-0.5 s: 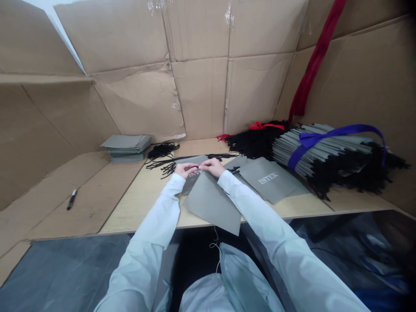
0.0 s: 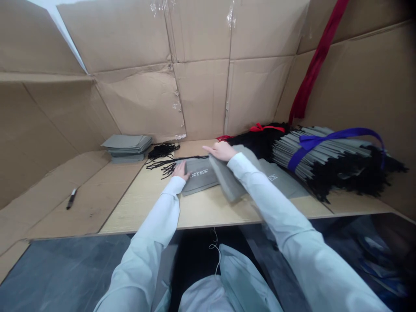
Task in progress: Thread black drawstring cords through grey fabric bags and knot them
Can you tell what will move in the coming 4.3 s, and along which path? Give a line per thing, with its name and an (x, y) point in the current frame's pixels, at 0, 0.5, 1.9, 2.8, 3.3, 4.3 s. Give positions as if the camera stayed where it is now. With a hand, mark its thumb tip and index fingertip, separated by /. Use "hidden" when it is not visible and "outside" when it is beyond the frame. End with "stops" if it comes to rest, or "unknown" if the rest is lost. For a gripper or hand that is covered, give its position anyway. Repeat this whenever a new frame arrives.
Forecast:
grey drawstring bag with black cord: (231, 177) (259, 178) stops
grey INTEX drawstring bag with black cord: (200, 176) (198, 177) (198, 196) (202, 183) (219, 177) (217, 178)
left hand: (192, 169)/(187, 162) (191, 177)/(191, 164) (196, 188)/(196, 184) (190, 176)/(196, 174) (192, 178)/(195, 171) unknown
right hand: (202, 151)/(212, 156) (224, 161)/(225, 162) (200, 151)/(203, 149) (189, 164)/(188, 164) (196, 171)/(196, 171) (199, 173)/(198, 174)

